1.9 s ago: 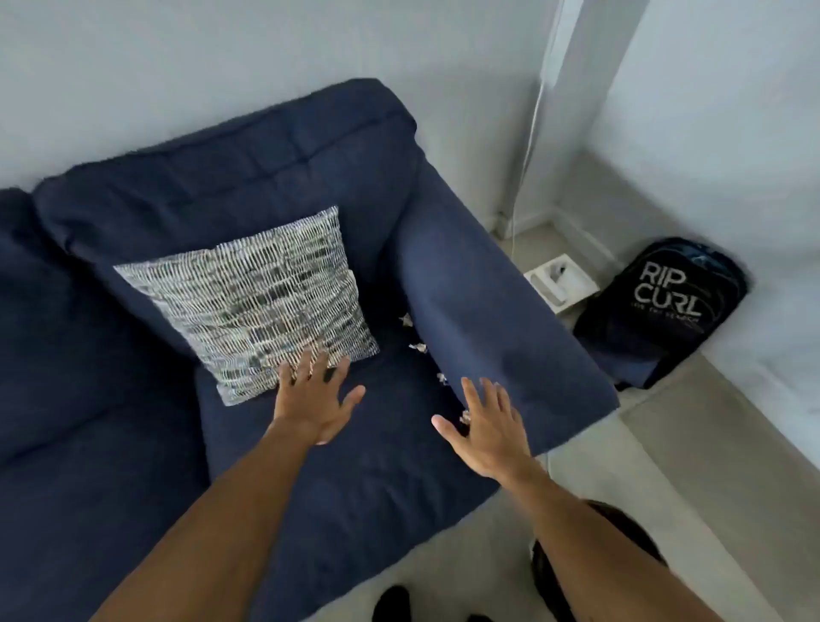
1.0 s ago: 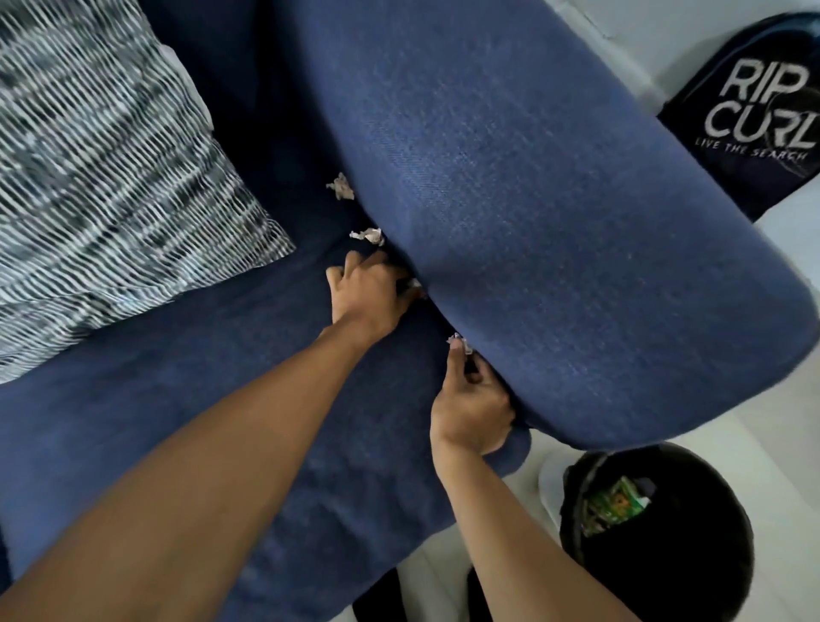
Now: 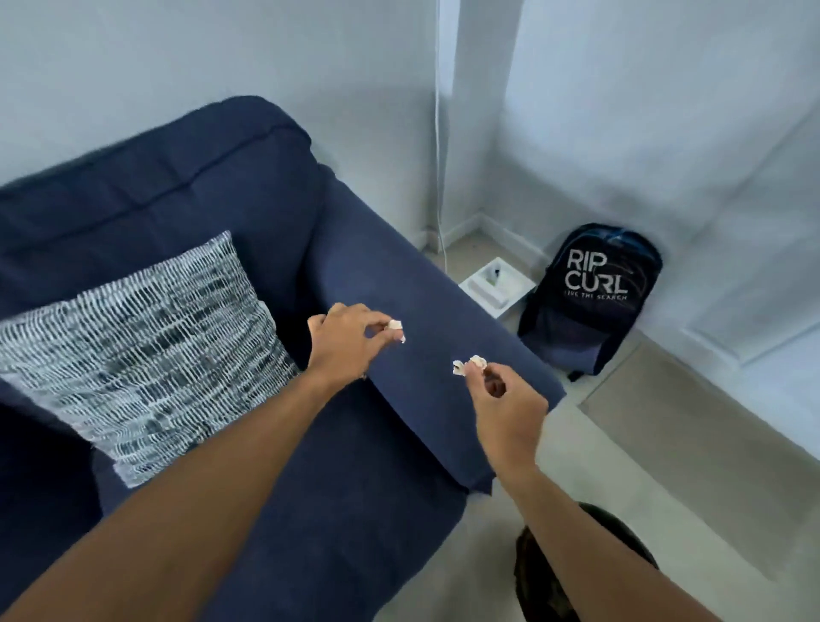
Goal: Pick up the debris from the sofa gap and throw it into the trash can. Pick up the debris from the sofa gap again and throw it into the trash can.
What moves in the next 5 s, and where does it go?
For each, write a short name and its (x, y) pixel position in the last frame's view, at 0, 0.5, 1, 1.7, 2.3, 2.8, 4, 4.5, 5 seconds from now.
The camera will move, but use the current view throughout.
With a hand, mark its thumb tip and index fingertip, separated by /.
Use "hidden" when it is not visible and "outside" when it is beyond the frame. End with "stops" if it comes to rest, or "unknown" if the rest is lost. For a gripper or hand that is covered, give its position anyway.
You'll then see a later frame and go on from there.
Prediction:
crumpled paper scrap: (469, 365) (706, 354) outside (660, 589) (611, 597) hidden hidden hidden hidden
crumpled paper scrap: (396, 328) (602, 319) (722, 438) (626, 557) (631, 574) hidden hidden hidden hidden
left hand: (403, 326)/(398, 332) (583, 309)/(569, 314) (694, 425)/(672, 414) (610, 548)/(599, 539) (614, 565)/(603, 552) (645, 591)/(623, 517) (597, 347)/(566, 269) (315, 335)/(276, 271) (230, 361)/(194, 306)
right hand: (474, 362)/(474, 376) (699, 354)/(702, 363) (812, 480)/(814, 483) (658, 584)/(661, 589) (649, 599)/(690, 560) (666, 598)/(709, 559) (653, 362)/(700, 293) (388, 326)/(428, 246) (294, 351)/(330, 277)

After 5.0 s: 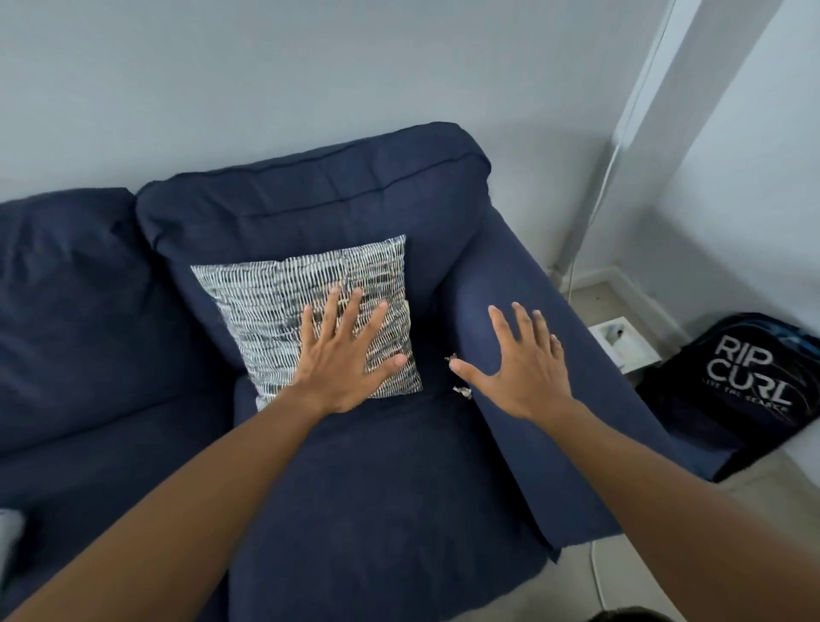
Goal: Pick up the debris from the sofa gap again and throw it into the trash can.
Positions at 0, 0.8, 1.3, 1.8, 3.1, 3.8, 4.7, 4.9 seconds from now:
crumpled paper scrap: (463, 391) (463, 391) (463, 389) (465, 384) (771, 395) outside outside outside
crumpled paper scrap: (451, 358) (451, 358) (454, 360) (453, 361) (619, 347) outside outside outside
left hand: (403, 354)/(383, 298) (438, 374)/(435, 345) (451, 364)/(446, 362) (449, 364)/(448, 366) (625, 353)/(611, 359) outside/(802, 614) outside outside
right hand: (456, 362)/(497, 304) (446, 378)/(464, 388) (456, 382)/(463, 391) (464, 384)/(460, 386) (758, 402)/(753, 413) outside outside outside

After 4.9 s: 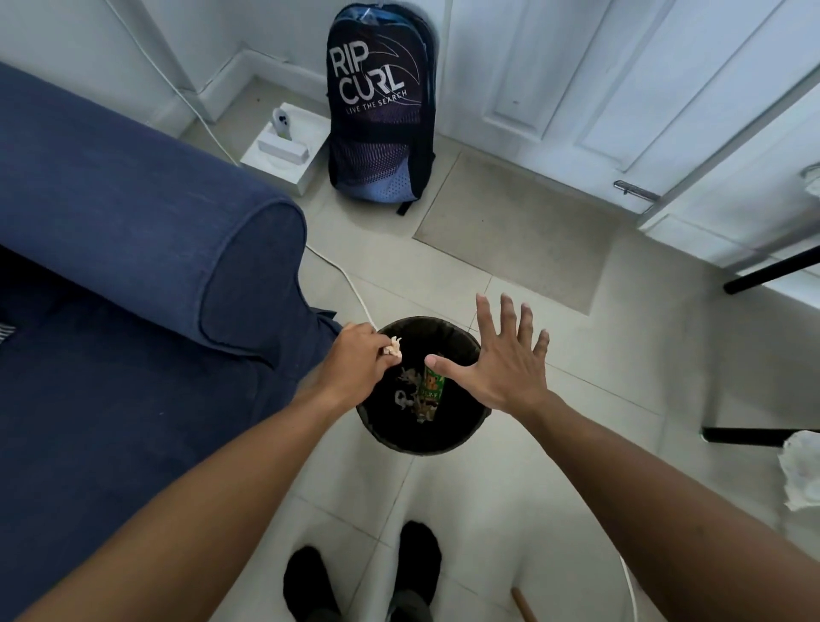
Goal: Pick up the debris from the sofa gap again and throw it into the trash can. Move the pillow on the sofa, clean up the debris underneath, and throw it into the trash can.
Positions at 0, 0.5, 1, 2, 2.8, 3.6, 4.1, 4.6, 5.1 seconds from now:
black and white patterned pillow: (5, 332) (5, 332) (5, 332) (5, 332) (5, 332) outside outside outside (91, 479)
left hand: (398, 354)/(389, 346) (435, 374)/(414, 300) (397, 317)/(374, 242) outside outside outside outside outside outside
right hand: (429, 358)/(483, 293) (439, 352)/(494, 286) (427, 301)/(483, 226) outside outside outside outside outside outside

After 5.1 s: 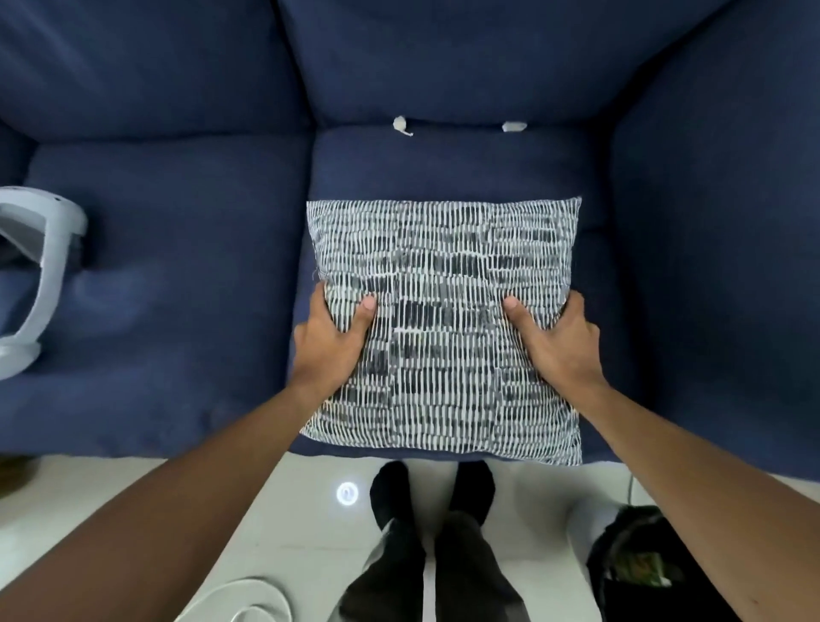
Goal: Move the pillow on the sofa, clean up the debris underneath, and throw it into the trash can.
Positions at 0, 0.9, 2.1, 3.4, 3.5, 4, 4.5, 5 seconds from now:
small paper scrap with a tail: (401, 124) (401, 124) (401, 124) (382, 74) (379, 44) outside outside outside
small folded paper scrap: (514, 126) (514, 126) (514, 126) (557, 68) (581, 36) outside hidden outside
left hand: (372, 295)/(336, 274) (385, 171)/(340, 126) (425, 106)/(393, 95) (387, 71)/(380, 82) (385, 41)/(380, 52) outside unknown
right hand: (512, 297)/(559, 290) (522, 189)/(578, 136) (513, 120)/(553, 98) (546, 70)/(552, 97) (567, 38)/(572, 69) outside unknown

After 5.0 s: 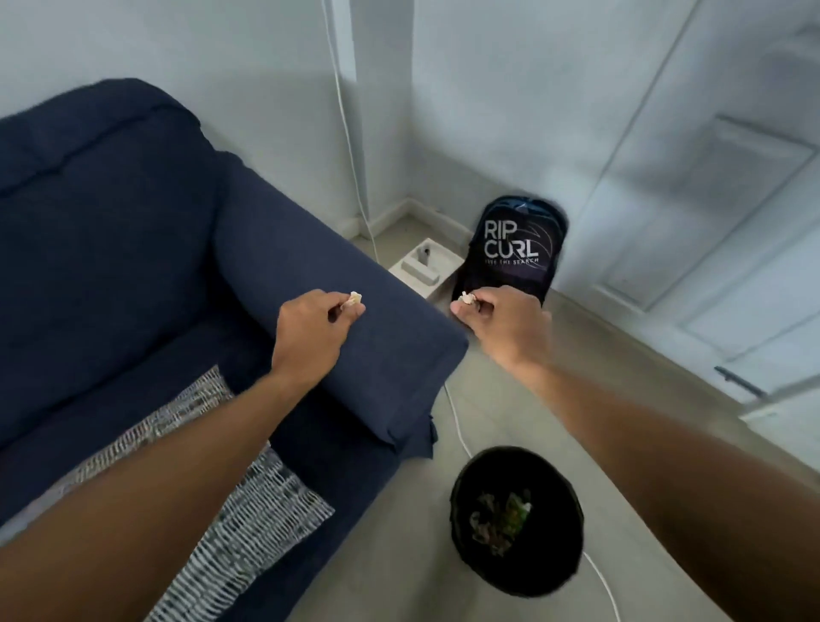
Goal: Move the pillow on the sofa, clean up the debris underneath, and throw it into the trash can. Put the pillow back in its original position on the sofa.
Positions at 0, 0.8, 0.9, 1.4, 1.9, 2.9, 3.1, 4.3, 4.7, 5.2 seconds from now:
small paper scrap with a tail: (354, 299) (513, 473) (513, 478) (523, 482) hidden hidden hidden hidden hidden hidden
small folded paper scrap: (466, 298) (576, 498) (575, 507) hidden hidden hidden hidden hidden hidden hidden
black and white patterned pillow: (192, 507) (192, 507) (192, 507) (192, 507) (192, 507) (192, 507) (192, 507) (192, 507) (192, 507) (205, 518)
left hand: (359, 302)/(352, 304) (518, 480)/(509, 472) (519, 485)/(510, 478) (530, 487)/(520, 481) (573, 512)/(528, 432) (444, 373)/(393, 304) (345, 345)/(282, 276) outside (25, 554)/outside (95, 542)/(13, 565)
right hand: (454, 299)/(465, 310) (566, 497)/(572, 508) (566, 506)/(573, 515) (566, 510)/(608, 464) (579, 504)/(621, 458) (485, 363)/(524, 297) (402, 328)/(445, 255) outside/(20, 342) (108, 483)/(146, 393) (174, 488)/(224, 407)

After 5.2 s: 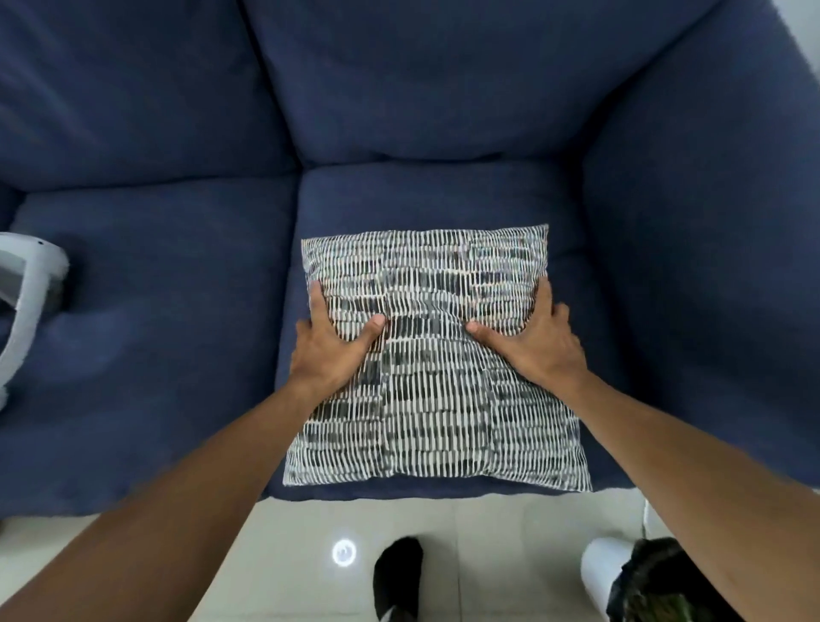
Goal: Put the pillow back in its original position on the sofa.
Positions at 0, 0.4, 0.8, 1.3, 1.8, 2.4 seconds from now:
black and white patterned pillow: (433, 357) (436, 344) (443, 176) (454, 39) (453, 69) (460, 13)
left hand: (382, 316)/(316, 278) (364, 277)/(310, 249) (354, 97)/(274, 45) (376, 9)/outside (383, 72)/(321, 33) outside
right hand: (468, 326)/(543, 277) (474, 294)/(548, 249) (499, 123)/(608, 49) (504, 41)/outside (494, 88)/(570, 38) outside

